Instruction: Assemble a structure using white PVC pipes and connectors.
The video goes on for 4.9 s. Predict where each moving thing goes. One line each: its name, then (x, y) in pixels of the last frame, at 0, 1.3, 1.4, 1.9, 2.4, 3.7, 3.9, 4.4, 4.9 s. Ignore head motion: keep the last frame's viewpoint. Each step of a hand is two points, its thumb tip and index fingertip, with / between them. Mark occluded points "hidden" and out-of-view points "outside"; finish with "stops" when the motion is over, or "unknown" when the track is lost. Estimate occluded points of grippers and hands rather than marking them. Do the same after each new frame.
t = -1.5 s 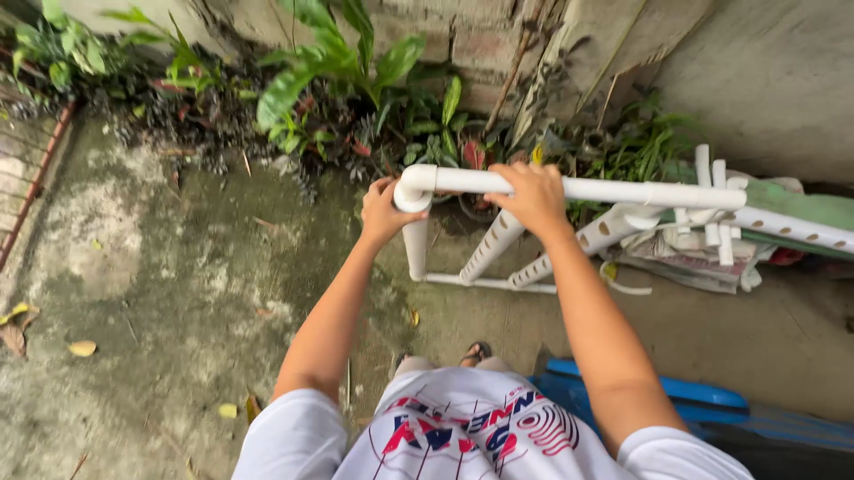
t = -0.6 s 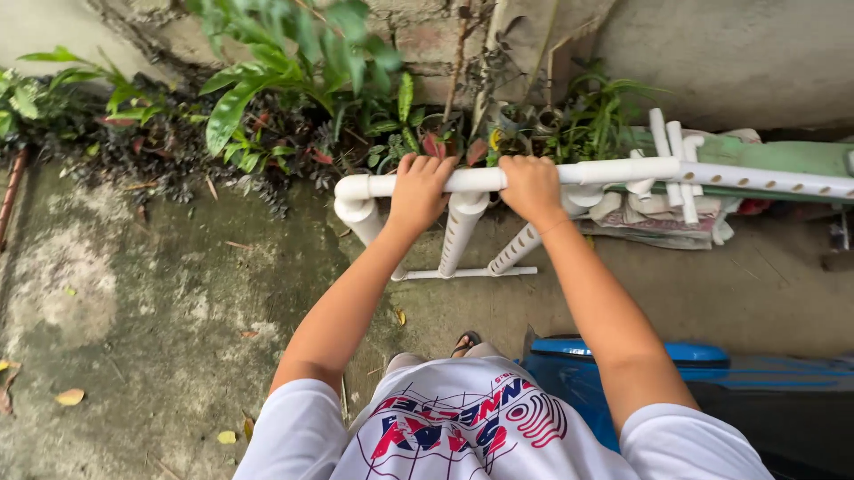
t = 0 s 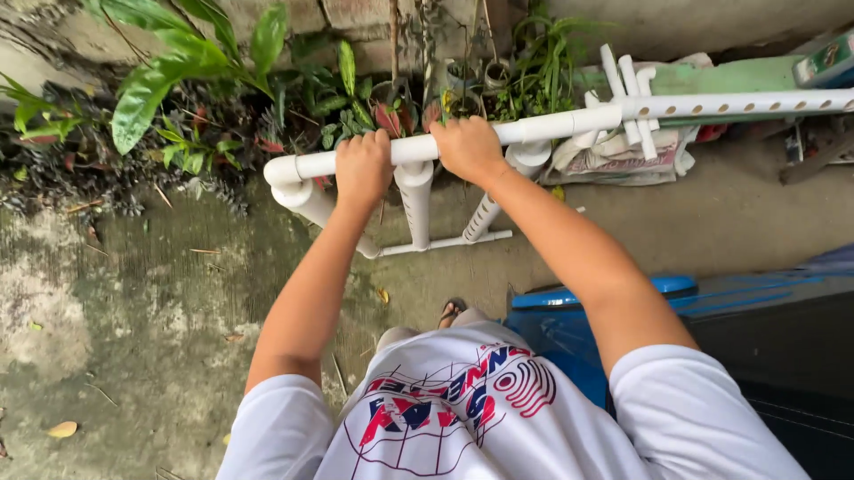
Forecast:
white PVC pipe frame with three perforated tubes: (415, 195) (412, 217) (410, 223) (417, 201) (409, 213) (372, 212) (385, 199) (383, 181) (373, 180)
left hand: (384, 158)/(380, 150) (430, 183)/(425, 166) (427, 179)/(424, 172) (428, 185)/(426, 180) (417, 198)/(414, 190) (368, 191)/(380, 166) (374, 191)/(374, 172) (373, 173)/(373, 165) (364, 186)/(365, 165)
right hand: (443, 144)/(440, 138) (449, 193)/(453, 178) (449, 194)/(454, 179) (442, 197)/(452, 181) (444, 193)/(446, 184) (414, 163)/(418, 172) (424, 163)/(427, 173) (424, 156)/(424, 166) (409, 159)/(414, 168)

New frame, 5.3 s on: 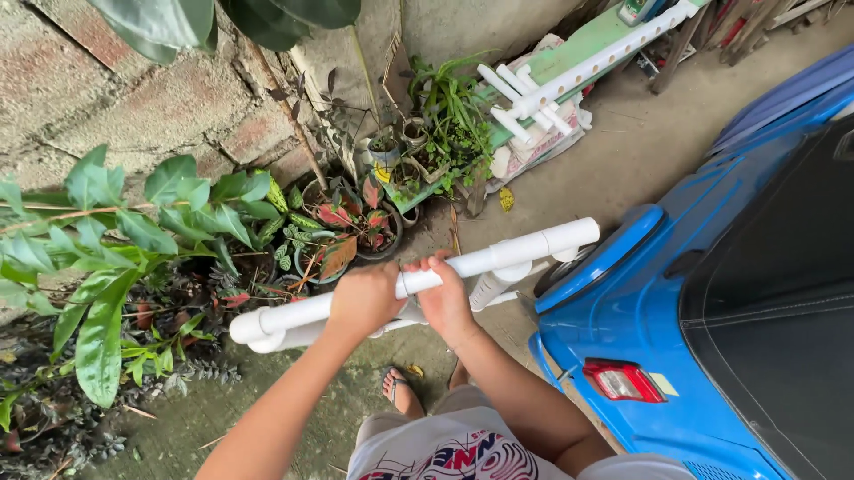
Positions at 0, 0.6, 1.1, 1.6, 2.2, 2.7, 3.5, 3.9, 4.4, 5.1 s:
white PVC pipe frame with three perforated tubes: (411, 301) (394, 314) (401, 334) (423, 381) (441, 427) outside outside outside outside outside
left hand: (401, 289)/(389, 277) (399, 292)/(382, 251) (394, 284)/(377, 263) (396, 335)/(385, 319) (399, 390)/(393, 387) (334, 444)/(331, 436) (280, 477)/outside (233, 463)/(244, 460) outside (242, 473)/(250, 473)
right hand: (434, 260)/(439, 255) (400, 270)/(401, 260) (466, 326)/(471, 314) (493, 312)/(491, 283) (503, 335)/(509, 317) (448, 417)/(452, 385) (449, 479)/(425, 441) outside/(439, 448) outside/(447, 471) outside/(447, 464)

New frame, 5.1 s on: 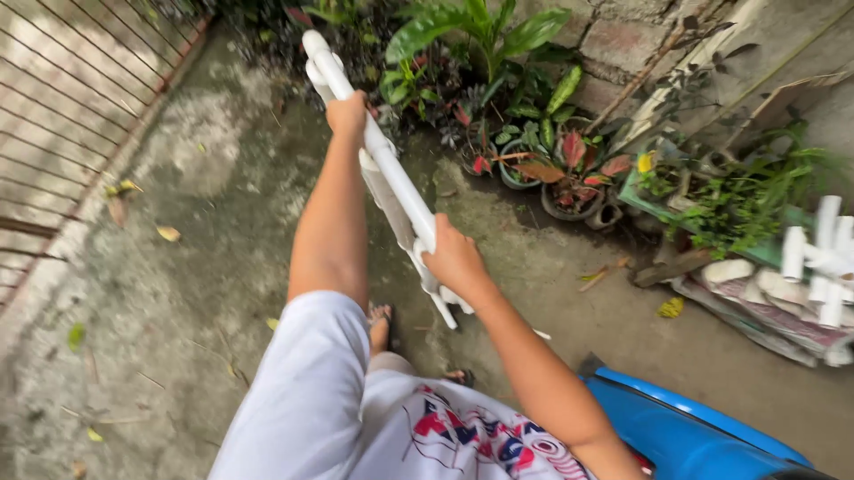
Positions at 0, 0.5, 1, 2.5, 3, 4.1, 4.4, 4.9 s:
white PVC pipe frame with three perforated tubes: (383, 187) (388, 188) (388, 188) (289, 286) (226, 346) (163, 418) (156, 446) outside
left hand: (365, 94)/(365, 101) (361, 81)/(367, 105) (366, 81)/(368, 106) (247, 267)/(252, 244) (157, 362)/(160, 342) outside/(142, 469) outside outside
right hand: (426, 251)/(439, 226) (439, 247)/(460, 219) (467, 239)/(486, 211) (373, 243)/(382, 237) (281, 293)/(311, 288) (167, 400)/(193, 387) (124, 460)/(144, 449) outside

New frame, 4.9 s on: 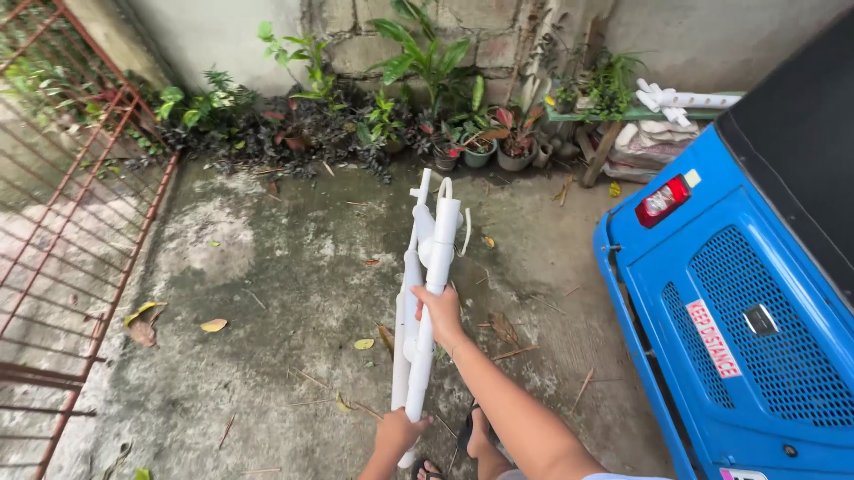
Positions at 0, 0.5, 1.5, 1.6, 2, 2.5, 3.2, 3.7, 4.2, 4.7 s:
white PVC pipe frame with three perforated tubes: (418, 313) (413, 314) (458, 104) (459, 58) outside outside outside outside outside outside
left hand: (431, 419)/(404, 419) (436, 444)/(424, 443) (472, 237)/(459, 232) (472, 203)/(460, 201) (463, 96)/(455, 100) outside outside outside outside outside
right hand: (414, 287)/(421, 289) (409, 327)/(416, 325) (461, 132)/(474, 124) (463, 90)/(475, 81) outside outside outside outside outside outside

